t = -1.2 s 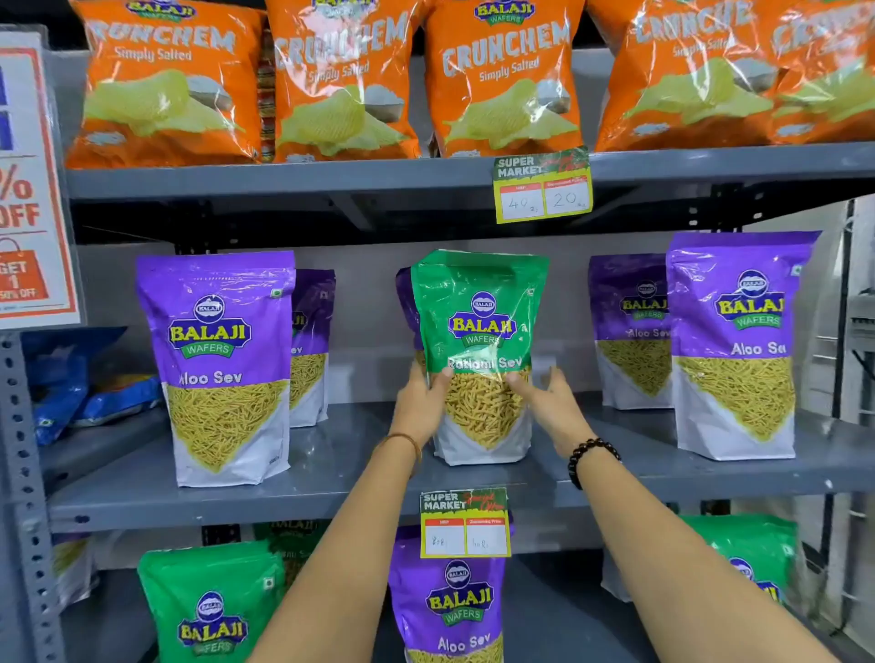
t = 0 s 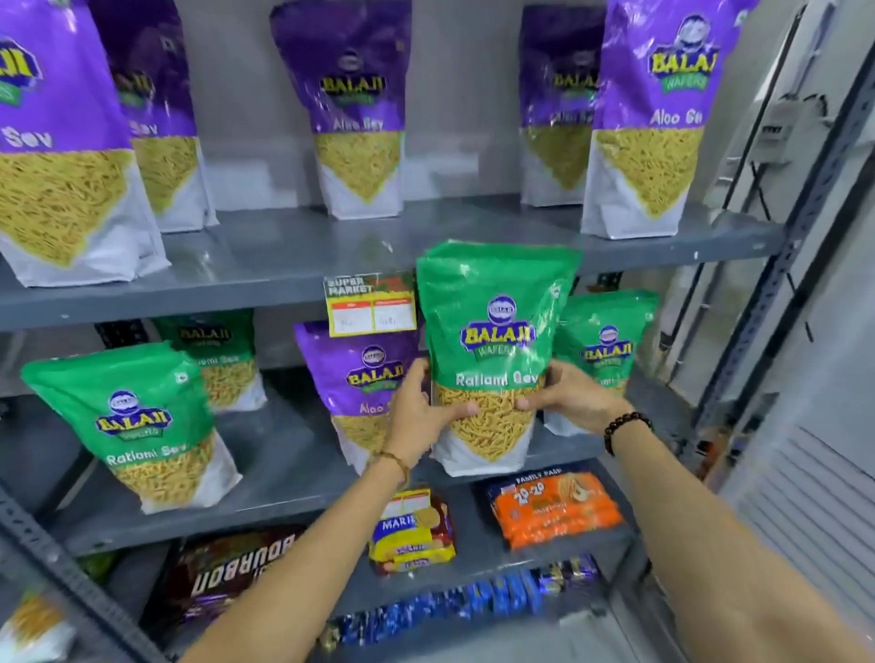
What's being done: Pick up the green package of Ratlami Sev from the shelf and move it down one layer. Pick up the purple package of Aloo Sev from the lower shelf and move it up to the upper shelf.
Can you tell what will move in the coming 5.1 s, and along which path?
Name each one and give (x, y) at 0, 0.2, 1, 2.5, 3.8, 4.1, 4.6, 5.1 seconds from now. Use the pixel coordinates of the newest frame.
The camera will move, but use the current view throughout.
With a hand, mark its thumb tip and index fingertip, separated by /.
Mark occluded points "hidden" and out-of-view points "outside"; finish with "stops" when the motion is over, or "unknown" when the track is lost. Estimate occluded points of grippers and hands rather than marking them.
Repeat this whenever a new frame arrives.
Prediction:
green Ratlami Sev package: (494, 358) (495, 394) (480, 379) stops
purple Aloo Sev package: (366, 394) (366, 394) (366, 394) (285, 395) (360, 124) stops
left hand: (485, 408)/(450, 366) (485, 436)/(458, 401) (451, 449)/(422, 425) (283, 462)/(239, 427) (356, 236)/(340, 211) (352, 239)/(335, 214) (351, 237)/(336, 211) (348, 233)/(324, 201)
right hand: (517, 408)/(508, 379) (510, 436)/(508, 410) (491, 428)/(505, 428) (317, 457)/(329, 399) (387, 226)/(393, 195) (385, 238)/(396, 199) (384, 239)/(399, 200) (381, 227)/(398, 194)

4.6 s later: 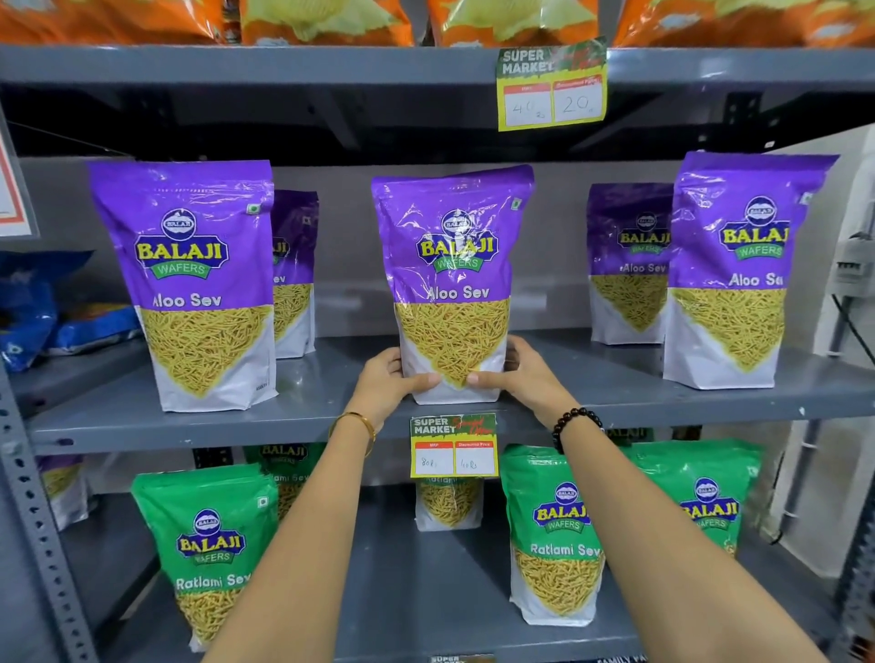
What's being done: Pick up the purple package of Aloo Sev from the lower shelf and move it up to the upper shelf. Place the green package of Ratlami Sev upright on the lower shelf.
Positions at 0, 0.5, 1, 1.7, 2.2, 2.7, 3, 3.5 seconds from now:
green Ratlami Sev package: (559, 533) (559, 533) (559, 533) (548, 526) (460, 533) stops
purple Aloo Sev package: (454, 286) (453, 286) (454, 320) stops
left hand: (440, 379)/(426, 353) (437, 376)/(417, 344) (439, 462)/(381, 432) (520, 595)/(506, 566) (447, 599)/(424, 581) (443, 603)/(424, 580) stops
right hand: (470, 383)/(484, 346) (468, 372)/(483, 341) (540, 441)/(569, 410) (559, 591)/(579, 554) (481, 586)/(498, 560) (481, 594)/(500, 567) stops

